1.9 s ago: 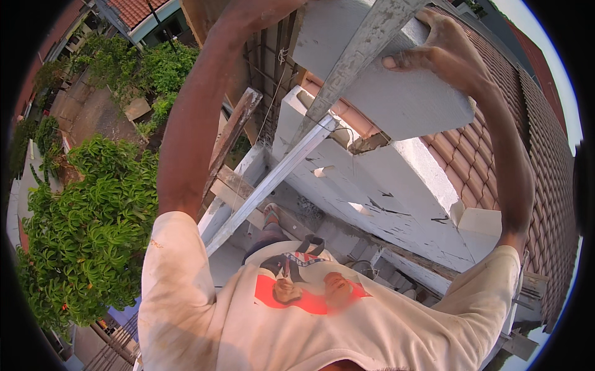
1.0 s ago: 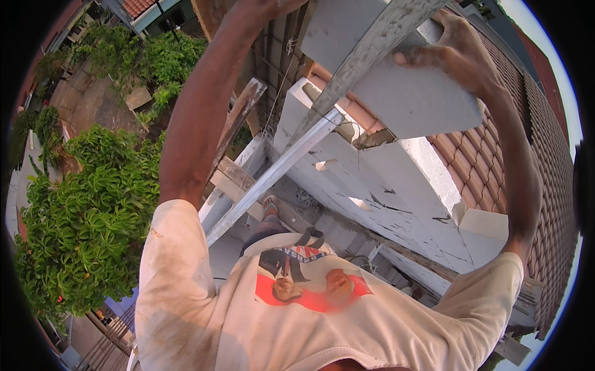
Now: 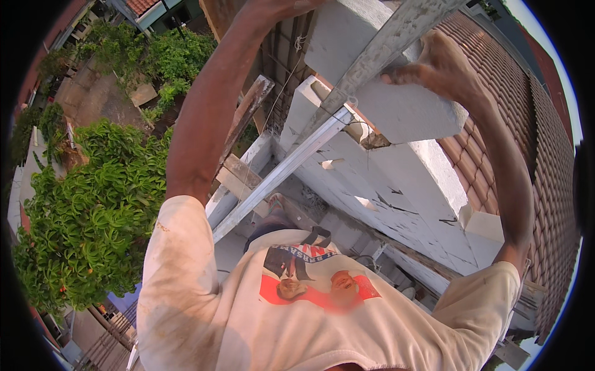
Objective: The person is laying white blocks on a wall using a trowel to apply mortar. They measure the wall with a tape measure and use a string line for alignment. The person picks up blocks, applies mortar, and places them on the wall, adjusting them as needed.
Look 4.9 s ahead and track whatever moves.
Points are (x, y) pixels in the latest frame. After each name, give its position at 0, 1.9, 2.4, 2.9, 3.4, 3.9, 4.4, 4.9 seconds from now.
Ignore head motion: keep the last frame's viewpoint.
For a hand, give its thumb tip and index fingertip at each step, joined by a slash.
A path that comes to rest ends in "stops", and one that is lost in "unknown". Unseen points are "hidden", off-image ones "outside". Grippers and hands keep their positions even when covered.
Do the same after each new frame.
white notched block: (383, 74) (375, 81) (375, 79) (378, 85) (378, 85) (375, 86) (372, 84) (363, 77)
left hand: outside outside outside (319, 109)/(309, 131) (322, 103)/(322, 124) (321, 103)/(323, 126) (324, 104)/(329, 125) (327, 104)/(320, 129)
right hand: (393, 80)/(404, 41) (376, 86)/(391, 52) (379, 88)/(387, 53) (386, 84)/(382, 37) (383, 79)/(385, 39) (375, 85)/(378, 47) (377, 93)/(385, 61) (385, 99)/(390, 70)

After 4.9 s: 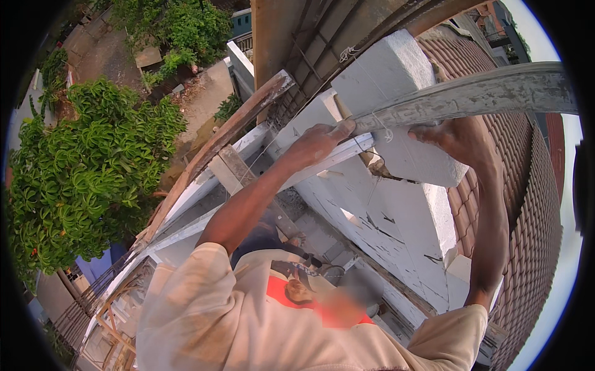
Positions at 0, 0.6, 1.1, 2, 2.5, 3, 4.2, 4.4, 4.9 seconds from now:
white notched block: (398, 109) (407, 117) (401, 113) (405, 120) (407, 123) (400, 125) (400, 131) stops
wooden-handled claw hammer: (486, 323) (486, 323) (486, 323) (486, 323) (486, 323) (486, 323) (486, 323) (485, 325) (489, 361)
left hand: (350, 124)/(333, 144) outside outside (349, 127)/(331, 139) (345, 119)/(336, 130) (349, 120)/(341, 131) (331, 102)/(309, 102) (340, 105)/(320, 103) (349, 108)/(331, 116)
right hand: (415, 140)/(425, 111) (432, 152)/(438, 132) (425, 148)/(438, 113) (411, 130)/(425, 102) (416, 127)/(429, 84) (402, 130)/(426, 88) (475, 338)/(487, 324) (477, 337)/(487, 326) (478, 343)/(481, 342)

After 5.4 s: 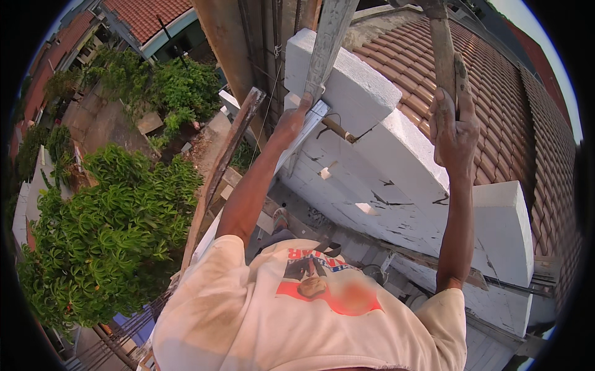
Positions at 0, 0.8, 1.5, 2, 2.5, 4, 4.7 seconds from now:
wooden-handled claw hammer: (443, 51) (409, 53) (381, 72) (397, 62) (423, 70) (367, 66) (420, 104)
right hand: (434, 109)/(442, 83) (412, 94)/(418, 67) (402, 102)/(404, 81) (410, 98)/(414, 76) (406, 107)/(410, 89) (382, 94)/(386, 77) (422, 142)/(431, 113)

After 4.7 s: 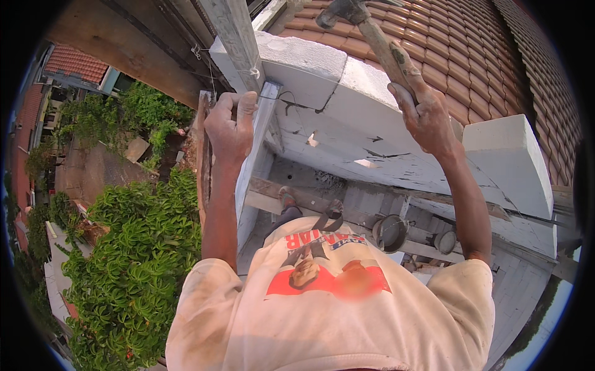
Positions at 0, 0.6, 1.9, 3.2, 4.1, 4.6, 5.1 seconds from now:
wooden-handled claw hammer: (379, 46) (389, 42) (420, 26) (304, 2) (363, 62) (459, 124) (543, 173)
left hand: (256, 94)/(250, 100) (339, 94)/(330, 42) (287, 92)/(267, 74) (222, 59)/(219, 60) (216, 59)/(214, 58) (205, 68)/(187, 69) (332, 156)/(341, 145)
right hand: (394, 92)/(395, 54) (389, 57)/(400, 42) (407, 66)/(416, 34) (315, 41)/(313, 17) (387, 100)/(385, 79) (459, 163)/(483, 130) (545, 207)/(553, 193)

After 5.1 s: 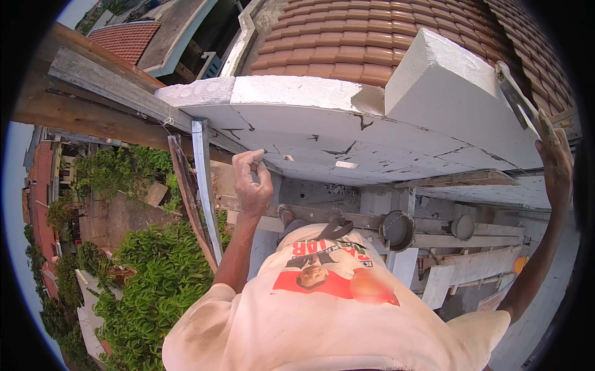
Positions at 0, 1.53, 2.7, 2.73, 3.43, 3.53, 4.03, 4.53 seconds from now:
mortar trowel: hidden (451, 236) (388, 236) (389, 236) (382, 229) (383, 231) (399, 229) (297, 132)
left hand: (259, 166)/(259, 154) (287, 233)/(283, 223) (292, 242)/(285, 217) (292, 242)/(285, 217) (293, 239)/(287, 214) (294, 237)/(288, 212) (293, 230)/(290, 217) (280, 224)/(278, 223)
right hand: (541, 145)/(544, 120) (508, 201)/(516, 184) (390, 246)/(389, 246) (391, 248)/(391, 248) (383, 243)/(385, 244) (385, 244)/(386, 245) (401, 252)/(407, 248) (340, 171)/(366, 173)

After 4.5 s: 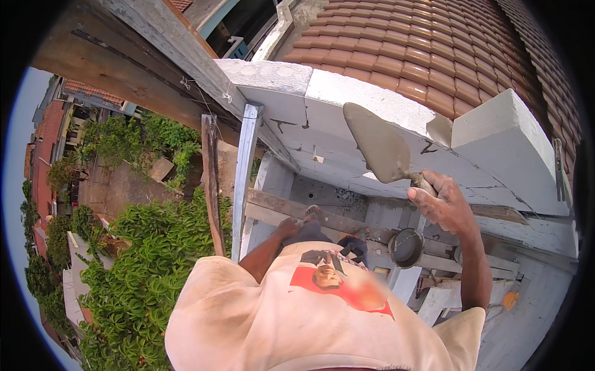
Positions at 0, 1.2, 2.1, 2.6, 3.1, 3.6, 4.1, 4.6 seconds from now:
mortar trowel: (381, 146) (287, 89) (395, 257) (401, 253) (394, 247) (422, 250) (414, 127) (406, 108)
left hand: (301, 225)/(298, 223) (293, 217)/(291, 215) (309, 241)/(301, 222) (309, 240)/(298, 213) (309, 238)/(300, 212) (315, 227)/(309, 219) (291, 227)/(285, 226) (285, 227)/(282, 226)
right hand: (409, 193)/(426, 199) (319, 151)/(317, 116) (391, 266)/(389, 269) (396, 256)/(395, 257) (394, 261)/(396, 261) (423, 274)/(426, 271) (442, 182)/(454, 186) (454, 165)/(457, 146)

